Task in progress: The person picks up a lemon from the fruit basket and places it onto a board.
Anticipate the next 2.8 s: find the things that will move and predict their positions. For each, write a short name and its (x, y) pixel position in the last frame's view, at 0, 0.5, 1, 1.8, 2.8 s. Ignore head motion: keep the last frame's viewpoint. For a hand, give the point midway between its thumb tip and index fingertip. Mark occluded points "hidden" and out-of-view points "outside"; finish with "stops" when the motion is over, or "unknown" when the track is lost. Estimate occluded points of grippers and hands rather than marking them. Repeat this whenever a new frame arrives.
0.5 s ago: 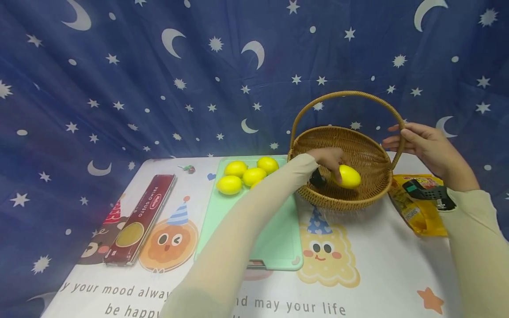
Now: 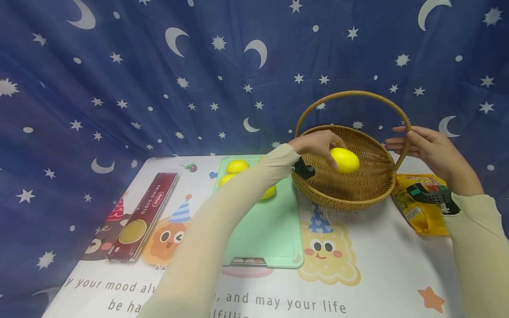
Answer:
yellow lemon: (344, 160) (314, 165) (257, 173) (238, 201) (240, 199)
left hand: (342, 159) (311, 164) (256, 173) (236, 201) (238, 199)
right hand: (396, 132) (393, 142) (390, 154) (387, 147) (388, 148)

